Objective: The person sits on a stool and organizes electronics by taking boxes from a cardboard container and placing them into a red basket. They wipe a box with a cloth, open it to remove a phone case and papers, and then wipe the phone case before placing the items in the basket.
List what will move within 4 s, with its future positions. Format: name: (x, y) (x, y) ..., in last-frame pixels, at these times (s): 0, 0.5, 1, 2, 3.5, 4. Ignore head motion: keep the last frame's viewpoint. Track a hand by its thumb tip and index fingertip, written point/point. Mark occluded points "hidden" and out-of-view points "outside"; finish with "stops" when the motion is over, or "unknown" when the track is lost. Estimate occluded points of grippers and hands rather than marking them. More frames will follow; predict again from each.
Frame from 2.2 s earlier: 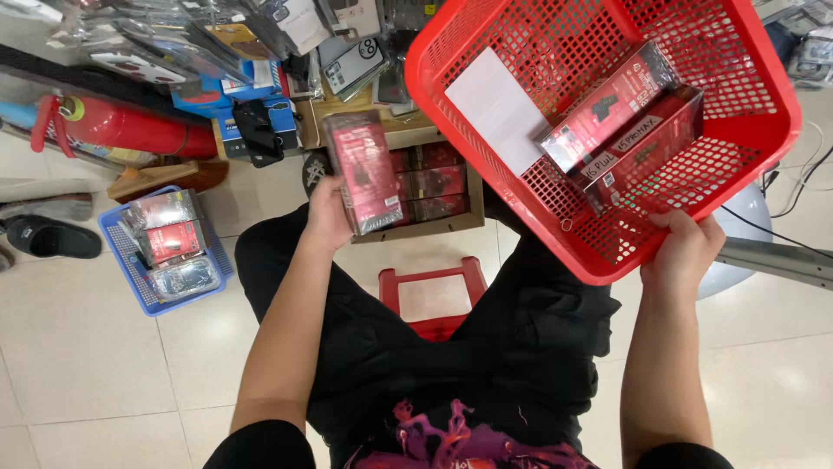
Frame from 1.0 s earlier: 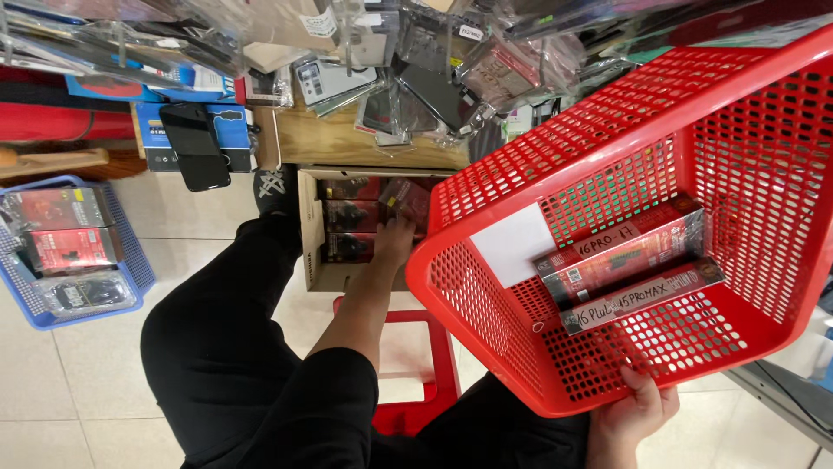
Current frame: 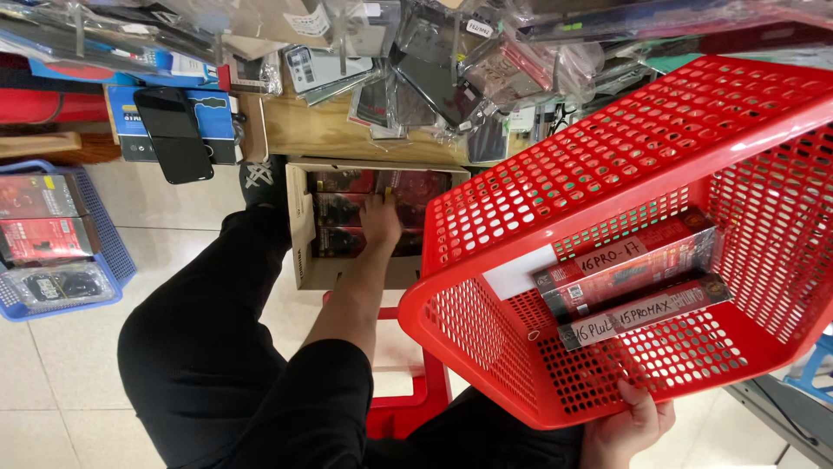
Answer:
left hand: (392, 215)/(391, 197) (405, 237)/(416, 199) (437, 238)/(429, 202) (410, 197)/(411, 175) (398, 237)/(407, 217) (372, 264)/(356, 247)
right hand: (622, 387)/(639, 371) (622, 387)/(638, 373) (622, 385)/(636, 374) (623, 389)/(642, 374) (616, 391)/(629, 372) (617, 362)/(640, 352)

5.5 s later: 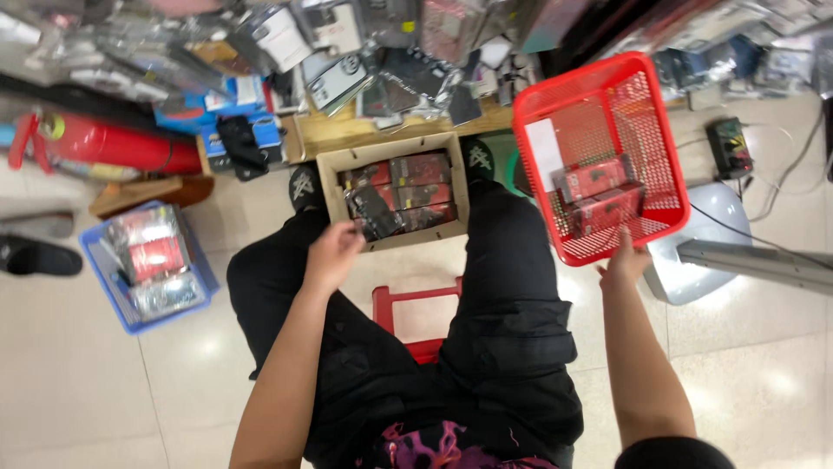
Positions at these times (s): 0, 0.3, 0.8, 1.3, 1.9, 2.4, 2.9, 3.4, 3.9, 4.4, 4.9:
red plastic basket: (600, 159) (617, 160) stops
open cardboard carton: (394, 193) (394, 193) (394, 193) (394, 193) (394, 193) (394, 193) (398, 192) (404, 204) (400, 203) (398, 197) (420, 241)
black phone case in clear wrapper: (372, 211) (372, 211) (373, 210) (367, 209) (382, 157) outside hidden hidden hidden hidden hidden
left hand: (364, 239)/(354, 228) (273, 198)/(283, 191) (259, 203)/(285, 194) (277, 204)/(301, 200) (310, 197)/(324, 196) (328, 205)/(338, 204) (336, 193)/(319, 190) (346, 221)/(324, 220) (322, 234)/(327, 241) (338, 338)/(329, 354) (373, 411)/(368, 418)
right hand: (624, 223)/(637, 243) (462, 183)/(461, 171) (383, 227)/(395, 215) (358, 223)/(368, 223) (407, 166)/(409, 165) outside (454, 67)/(479, 58) (453, 210)/(469, 204) (469, 206)/(469, 207) (529, 167)/(528, 167) (514, 202)/(559, 226)

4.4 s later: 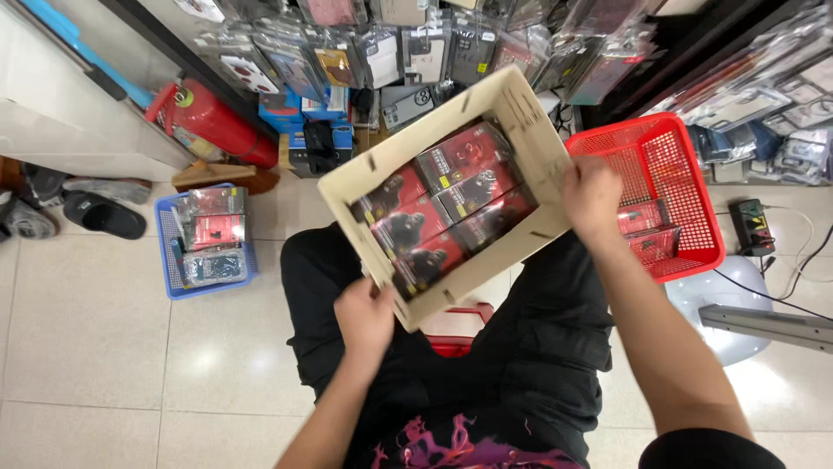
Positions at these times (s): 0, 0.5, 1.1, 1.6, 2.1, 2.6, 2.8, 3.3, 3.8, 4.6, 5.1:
open cardboard carton: (446, 199) (461, 236) (497, 213) (473, 231) (474, 237) (468, 231) stops
red shrink-wrapped product box: (462, 159) (462, 159) (462, 159) (443, 195) (426, 169) (410, 163) (409, 161) (412, 162) (406, 155) stops
left hand: (389, 288)/(378, 302) (410, 358)/(404, 366) (412, 214)/(414, 207) (402, 246)/(411, 221) (398, 248)/(402, 220) (391, 254)/(393, 219) (393, 254)/(394, 221) (391, 253)/(394, 221) (390, 258)/(391, 226) stops
right hand: (572, 170)/(570, 172) (558, 191)/(597, 211) (594, 132)/(605, 93) (438, 234)/(484, 196) (427, 227)/(443, 184) (419, 223)/(443, 183) (430, 212)/(448, 188) (418, 223)/(449, 189) (425, 220)/(436, 195) (421, 218)/(434, 219) (421, 222)/(424, 211)

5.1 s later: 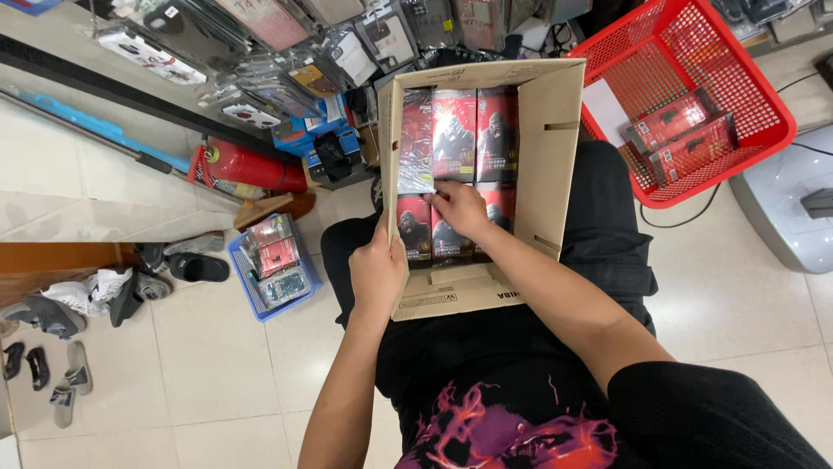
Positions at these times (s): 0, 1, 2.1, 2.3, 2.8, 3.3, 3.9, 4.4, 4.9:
red shrink-wrapped product box: (415, 142) (419, 142) (412, 137) (408, 137) (413, 128) (405, 127) (413, 141) (408, 136) (414, 145)
right hand: (426, 197)/(429, 185) (430, 180)/(430, 177) (424, 190)/(433, 159) (420, 191)/(428, 159) (399, 176)/(421, 131) (389, 170)/(411, 132) (425, 195)/(428, 157) (415, 179)/(422, 160) (425, 171)/(429, 167)

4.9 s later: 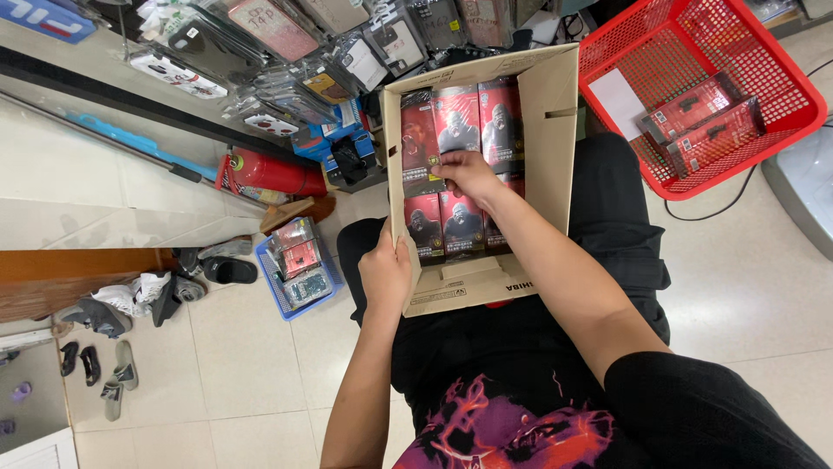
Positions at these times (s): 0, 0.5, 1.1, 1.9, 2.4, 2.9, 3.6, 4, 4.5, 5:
red shrink-wrapped product box: (420, 143) (454, 138) (495, 112) (408, 138) (403, 142) (406, 146) (425, 173) (411, 149) (424, 143) (422, 138)
left hand: (400, 240)/(390, 216) (402, 242)/(391, 215) (406, 251)/(396, 226) (404, 259)/(392, 237) (399, 256)/(388, 235) (399, 256)/(389, 235) (410, 242)/(399, 218) (402, 248)/(390, 226) stops
right hand: (432, 168)/(437, 165) (440, 171)/(445, 164) (475, 81)/(508, 123) (398, 166)/(414, 130) (392, 173)/(403, 134) (397, 191)/(406, 141) (411, 234)/(406, 207) (421, 193)/(407, 171) (412, 185)/(391, 179) (423, 186)/(398, 181)

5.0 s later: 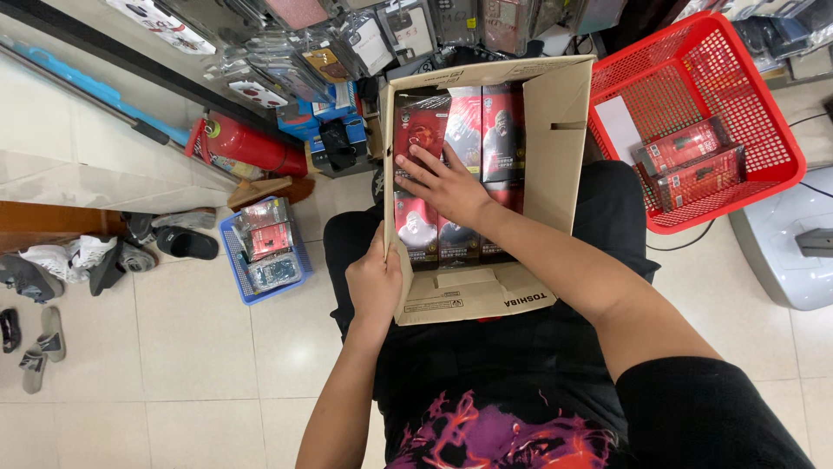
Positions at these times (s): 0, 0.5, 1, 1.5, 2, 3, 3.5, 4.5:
open cardboard carton: (485, 190) (481, 191) (463, 184) (477, 198) (477, 202) (472, 195) stops
red shrink-wrapped product box: (420, 133) (426, 150) stops
left hand: (391, 248)/(384, 222) (389, 246)/(382, 220) (391, 200)/(389, 186) (424, 217)/(419, 200) (437, 228)/(429, 214) (431, 202)/(429, 197) (437, 194)/(440, 188) (433, 201)/(436, 198)
right hand: (424, 186)/(398, 177) (555, 89)/(611, 9) (512, 108)/(523, 100) (502, 128)/(513, 133) (500, 144)/(505, 150) (443, 212)/(432, 180) (452, 209)/(435, 199) (450, 156)/(441, 139)

